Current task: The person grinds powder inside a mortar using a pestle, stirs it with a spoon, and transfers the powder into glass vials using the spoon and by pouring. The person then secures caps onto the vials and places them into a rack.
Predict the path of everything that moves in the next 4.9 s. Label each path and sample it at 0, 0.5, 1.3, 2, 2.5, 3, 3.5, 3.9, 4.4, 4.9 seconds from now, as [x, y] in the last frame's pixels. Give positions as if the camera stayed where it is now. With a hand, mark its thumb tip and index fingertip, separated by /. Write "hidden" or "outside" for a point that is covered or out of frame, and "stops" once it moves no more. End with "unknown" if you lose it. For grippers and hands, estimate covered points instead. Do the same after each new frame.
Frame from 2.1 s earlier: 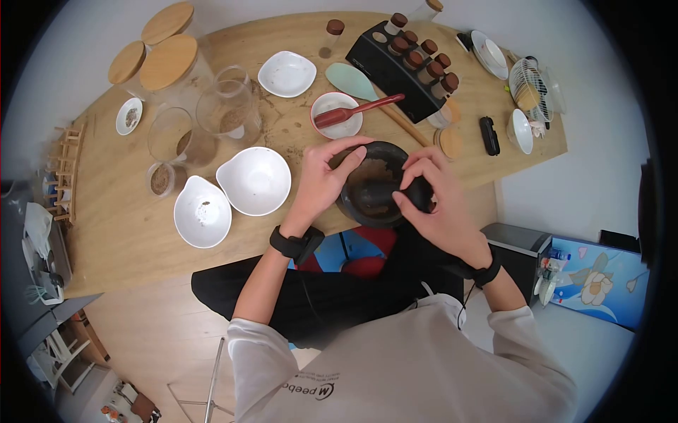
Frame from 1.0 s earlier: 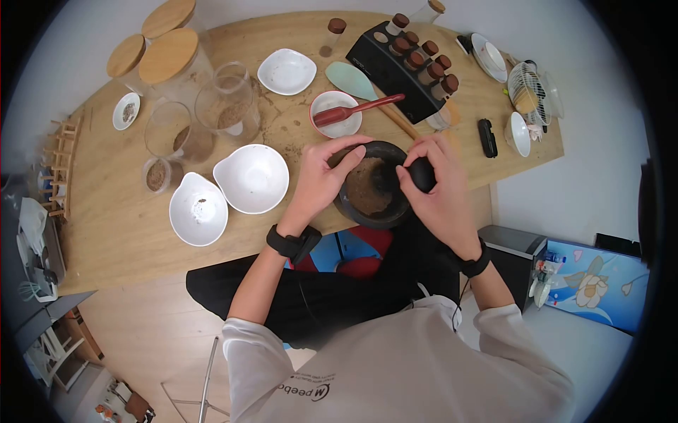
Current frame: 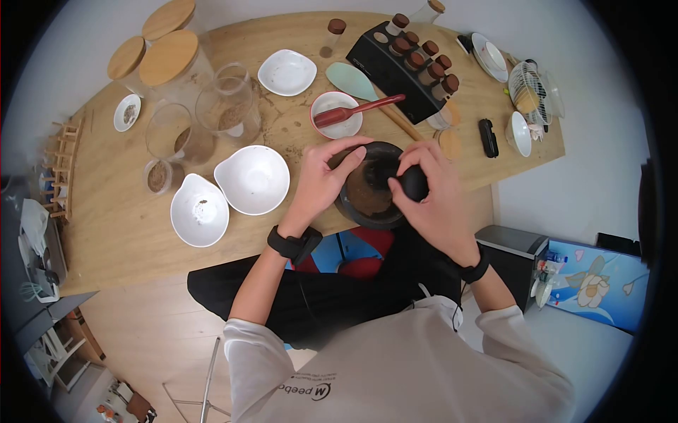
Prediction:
black stone pestle: [398, 179] [397, 196] [407, 180] [398, 182] [403, 196] [398, 186] [407, 194] [399, 190] [407, 190] [407, 184]
right hand: [398, 187]/[407, 173] [397, 199]/[408, 187] [403, 189]/[412, 177] [398, 191]/[407, 177] [400, 196]/[409, 184] [397, 194]/[406, 182] [402, 194]/[411, 181] [396, 192]/[406, 180] [400, 190]/[410, 179] [402, 184]/[413, 172]

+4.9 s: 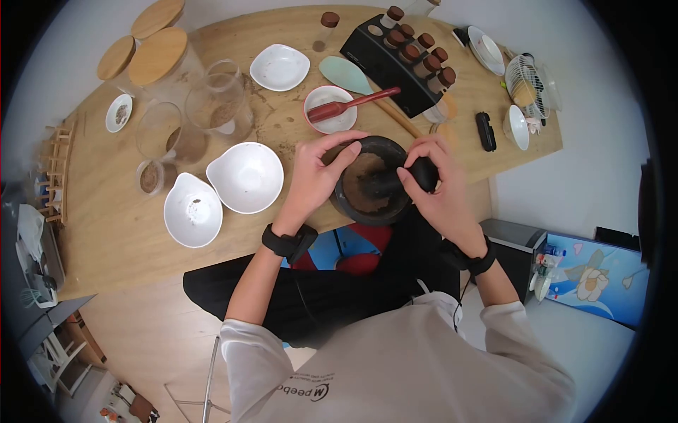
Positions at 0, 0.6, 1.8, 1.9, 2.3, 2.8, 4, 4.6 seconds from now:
black stone pestle: [404, 179] [403, 185] [401, 185] [394, 190] [397, 187] [391, 183] [406, 180] [399, 187]
right hand: [399, 179]/[410, 167] [398, 188]/[408, 176] [396, 189]/[404, 175] [395, 196]/[402, 182] [396, 194]/[402, 180] [396, 189]/[404, 173] stops

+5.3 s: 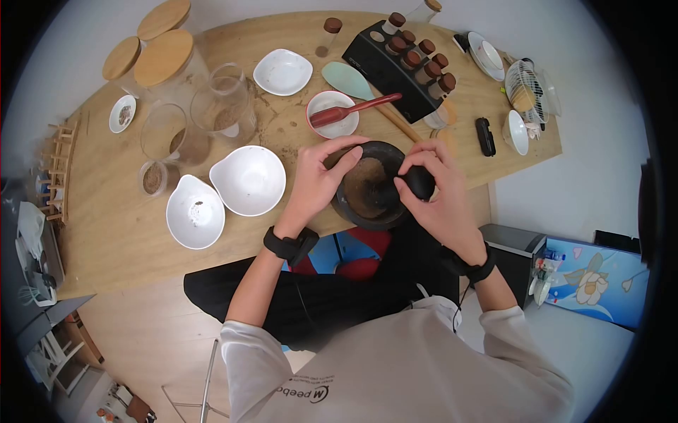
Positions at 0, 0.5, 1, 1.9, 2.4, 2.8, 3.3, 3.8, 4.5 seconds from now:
black stone pestle: [405, 187] [391, 190] [404, 187] [391, 189] [406, 178] [402, 175] [390, 193] [406, 182] [404, 179]

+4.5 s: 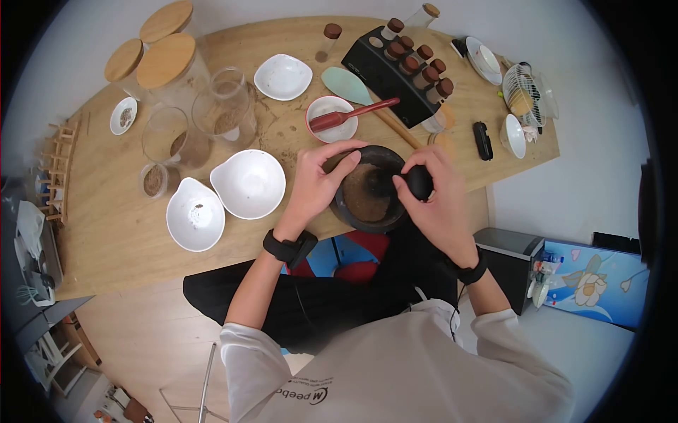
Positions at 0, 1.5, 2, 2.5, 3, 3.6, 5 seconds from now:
black stone pestle: [403, 183] [388, 197] [402, 187] [401, 182] [381, 188] [384, 197] [395, 187]
right hand: [395, 190]/[406, 176] [391, 198]/[399, 185] [396, 188]/[405, 175] [401, 183]/[411, 173] [375, 192]/[385, 183] [379, 200]/[394, 194] [390, 190]/[405, 183]

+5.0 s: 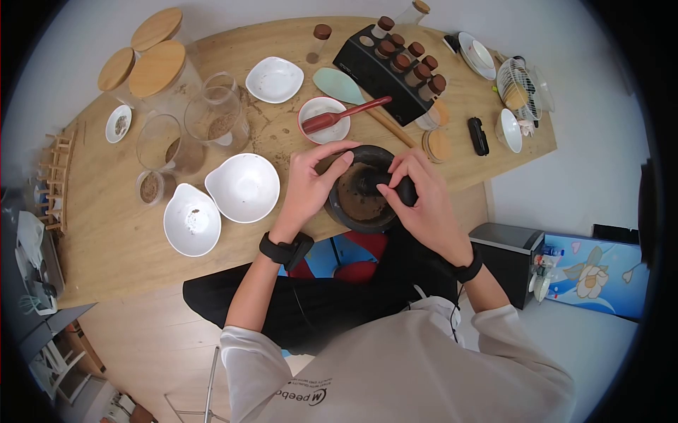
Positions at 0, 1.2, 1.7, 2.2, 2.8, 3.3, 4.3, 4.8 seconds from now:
black stone pestle: [389, 186] [389, 186] [390, 189] [394, 191] [392, 197] [394, 199] [395, 182] [391, 176]

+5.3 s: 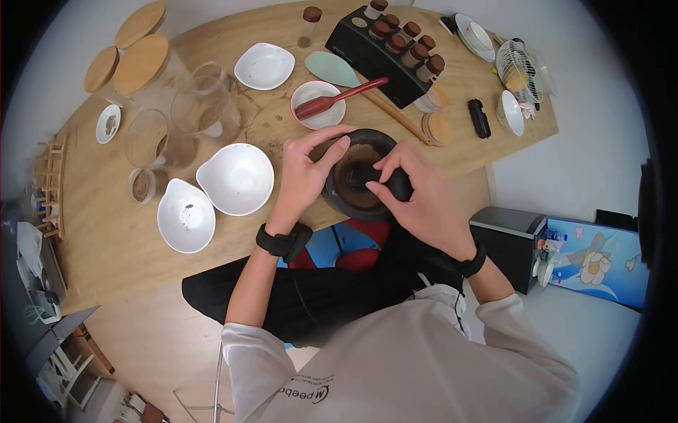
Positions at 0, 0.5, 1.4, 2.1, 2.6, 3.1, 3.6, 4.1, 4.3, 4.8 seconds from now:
black stone pestle: [382, 181] [381, 186] [394, 170] [391, 183] [390, 164] [384, 170] [384, 182] [399, 187] [385, 168] [411, 175]
right hand: [376, 183]/[392, 173] [374, 183]/[386, 174] [391, 174]/[403, 165] [388, 181]/[399, 172] [385, 173]/[397, 165] [380, 179]/[391, 166] [380, 189]/[389, 176] [398, 186]/[405, 174] [382, 176]/[390, 164] [412, 179]/[424, 171]

